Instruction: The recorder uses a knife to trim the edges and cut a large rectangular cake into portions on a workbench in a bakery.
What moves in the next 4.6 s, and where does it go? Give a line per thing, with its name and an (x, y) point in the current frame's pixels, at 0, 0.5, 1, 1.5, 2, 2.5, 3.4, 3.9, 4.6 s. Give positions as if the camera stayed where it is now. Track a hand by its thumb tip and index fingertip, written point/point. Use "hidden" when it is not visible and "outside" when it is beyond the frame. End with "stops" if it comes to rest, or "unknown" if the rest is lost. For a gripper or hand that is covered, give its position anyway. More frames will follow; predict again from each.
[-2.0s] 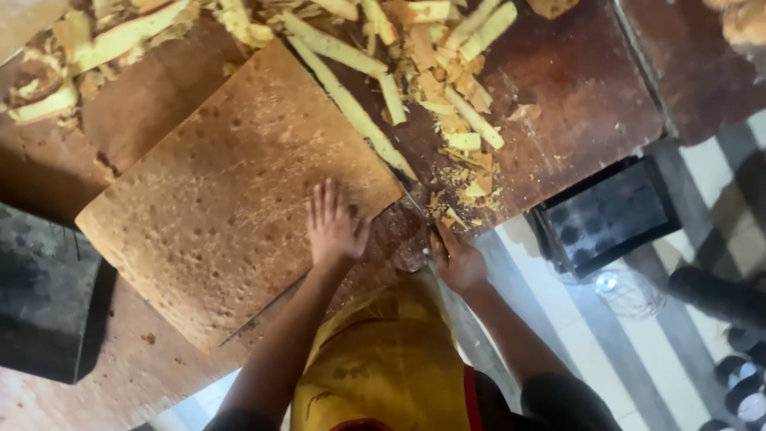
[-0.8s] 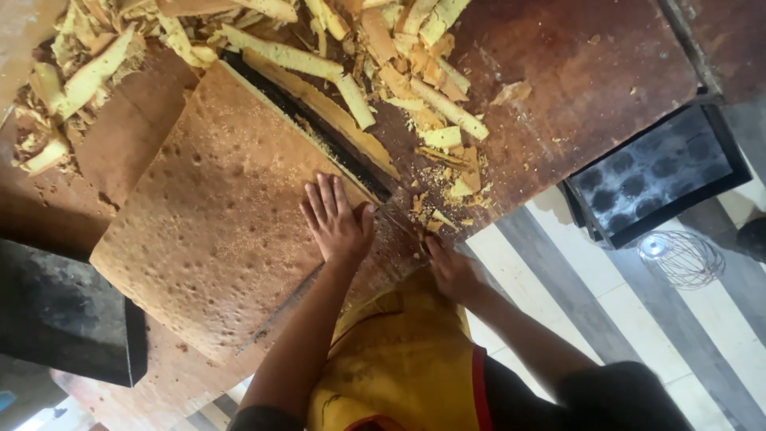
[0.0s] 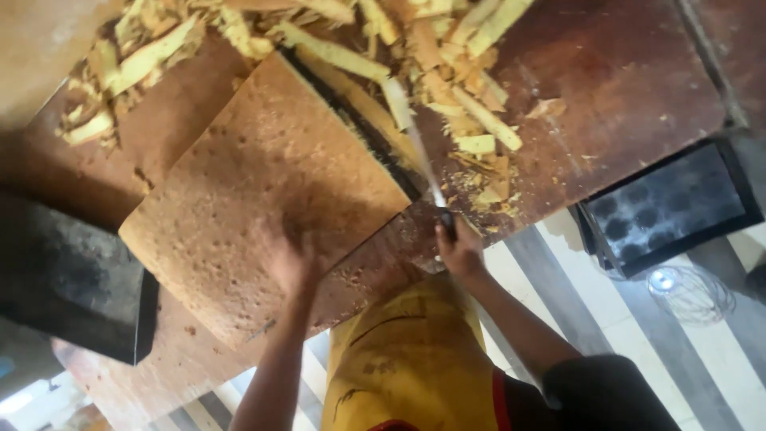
large rectangular sheet cake: (263, 198) (284, 200) (296, 217) (259, 192) (263, 203) (339, 168) (310, 228) (274, 222) (255, 181)
long knife with black handle: (425, 168) (487, 125) (531, 124) outside (439, 137) (484, 179) (444, 151) (377, 106) (285, 91)
left hand: (311, 235)/(278, 215) (213, 323)/(230, 319) (253, 334)/(275, 340) (311, 336)/(329, 319) (250, 332)/(278, 316) (209, 286)/(216, 274) (280, 345)/(303, 334) (237, 319)/(271, 303) (242, 65)/(220, 37)
right hand: (437, 228)/(444, 216) (440, 205)/(450, 199) (470, 192)/(492, 177) (397, 96)/(408, 82) (404, 210)/(419, 201) (446, 224)/(449, 213) (431, 234)/(433, 229) (394, 189)/(394, 183) (327, 160)/(316, 124)

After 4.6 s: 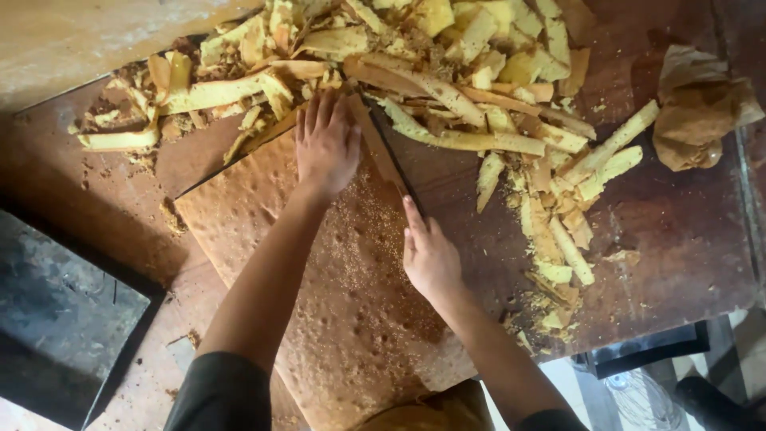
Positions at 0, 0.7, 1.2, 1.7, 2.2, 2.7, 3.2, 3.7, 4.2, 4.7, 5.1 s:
long knife with black handle: (385, 158) (380, 137) (379, 132) (391, 158) (408, 193) (427, 228) (424, 235) (436, 259) (443, 281) (462, 325) (541, 372)
left hand: (350, 124)/(336, 92) (357, 111)/(343, 80) (356, 111)/(341, 81) (357, 111)/(343, 80) (358, 109)/(344, 79) (387, 159)/(362, 126) (408, 227)/(387, 191) (411, 225)/(387, 190) (407, 225)/(385, 190) (405, 227)/(381, 192) (373, 263)/(349, 230)
right hand: (407, 232)/(411, 198) (404, 216)/(400, 180) (404, 217)/(401, 180) (422, 247)/(416, 209) (440, 282)/(433, 244) (455, 305)/(452, 270) (455, 315)/(450, 283) (467, 337)/(458, 303) (474, 354)/(468, 320) (504, 396)/(493, 366) outside/(548, 407)

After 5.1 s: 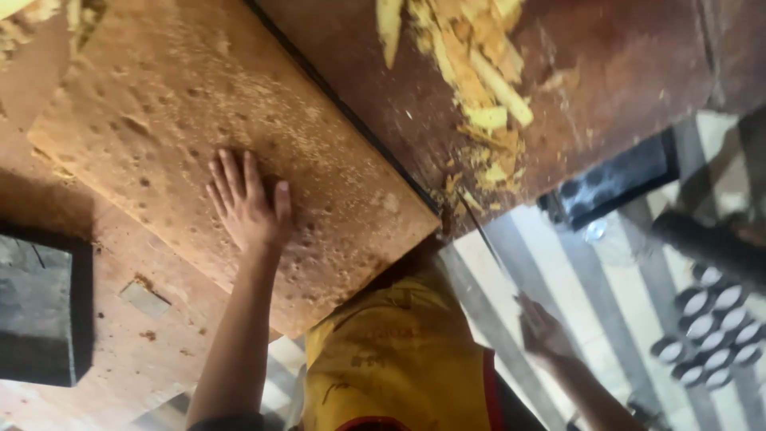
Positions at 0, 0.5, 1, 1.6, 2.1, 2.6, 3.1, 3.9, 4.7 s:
long knife with black handle: (491, 249) (255, 21) outside (272, 40) (307, 80) (331, 110) (336, 118) (360, 156) (409, 195)
left hand: (281, 178)/(244, 148) (295, 190)/(262, 157) (292, 191)/(266, 159) (291, 187)/(262, 156) (290, 187)/(261, 155) (290, 185)/(258, 155) (301, 180)/(264, 150) (358, 177)/(334, 141) (351, 163)/(326, 128)
right hand: (509, 302)/(499, 278) (311, 93)/(295, 47) (282, 62)/(265, 18) (321, 107)/(307, 66) (356, 145)/(344, 107) (373, 174)/(366, 137) (381, 185)/(373, 148) (400, 214)/(386, 182) (444, 247)/(432, 222)

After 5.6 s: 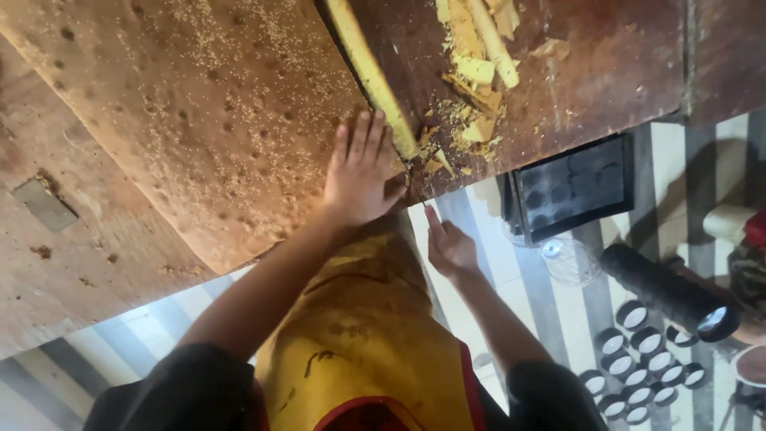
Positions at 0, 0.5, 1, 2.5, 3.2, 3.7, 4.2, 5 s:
large rectangular sheet cake: (203, 102) (203, 102) (203, 102) (203, 102) (203, 102) (203, 102) (203, 102) (198, 36)
long knife with black handle: (419, 192) (427, 157) (353, 4) outside (395, 106) outside (425, 126) outside
long yellow cake edge strip: (372, 78) (388, 34) stops
left hand: (402, 179)/(379, 121) (376, 161)/(357, 108) (323, 48)/outside outside outside (325, 86)/(292, 44) (322, 151)/(293, 115) (291, 215)/(262, 185)
right hand: (429, 230)/(429, 205) (443, 235)/(447, 208) (402, 119)/(404, 86) (377, 96)/(368, 43) (435, 176)/(430, 144) (366, 38)/outside (456, 175)/(453, 136) outside

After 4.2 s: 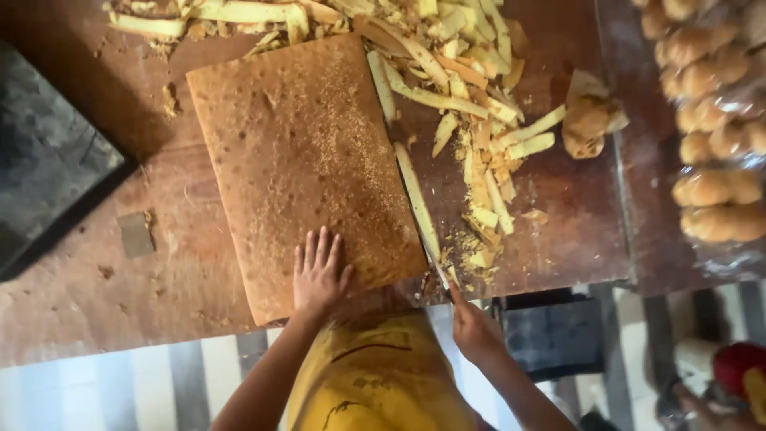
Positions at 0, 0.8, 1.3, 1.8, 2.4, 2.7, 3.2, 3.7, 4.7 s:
large rectangular sheet cake: (309, 177) (306, 169) (307, 164) (302, 161) (326, 179) (331, 183) (323, 178) (317, 173) (296, 224)
long knife with black handle: (433, 261) (389, 65) (416, 182) (475, 294) (486, 241) (479, 246) (467, 269) (455, 290) (466, 113)
left hand: (350, 263)/(334, 232) (305, 311)/(290, 280) (309, 312)/(294, 276) (309, 305)/(294, 274) (267, 249)/(264, 243) (248, 199)/(241, 193) (199, 56)/(187, 48) (186, 47)/(187, 55) (167, 303)/(187, 304)
right hand: (453, 303)/(454, 273) (412, 91)/(411, 72) (443, 218)/(441, 196) (516, 337)/(512, 312) (437, 293)/(448, 284) (428, 293)/(441, 282) unknown

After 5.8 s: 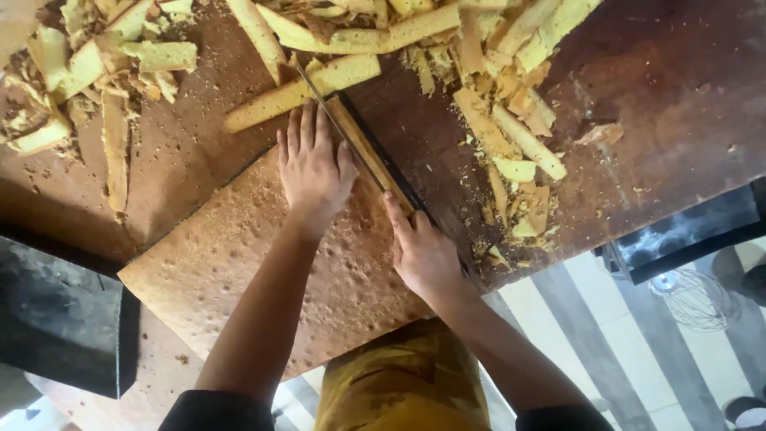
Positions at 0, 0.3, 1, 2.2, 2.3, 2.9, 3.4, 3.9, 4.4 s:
long knife with black handle: (343, 134) (343, 133) (349, 142) (403, 216) (408, 223) (415, 244) (465, 300) (424, 181) (375, 121)
left hand: (339, 142)/(314, 104) (340, 143)/(314, 103) (339, 138)/(317, 101) (407, 227)/(379, 188) (404, 225)/(377, 186) (399, 226)/(372, 186) (402, 223)/(372, 186) (398, 248)/(376, 209) (401, 253)/(381, 213)
right hand: (396, 234)/(389, 193) (396, 233)/(389, 192) (395, 239)/(386, 196) (437, 283)/(427, 250) (442, 290)/(434, 259) (443, 304)/(437, 274) (505, 357)/(489, 333) (469, 277)/(465, 243) (418, 200)/(411, 165)

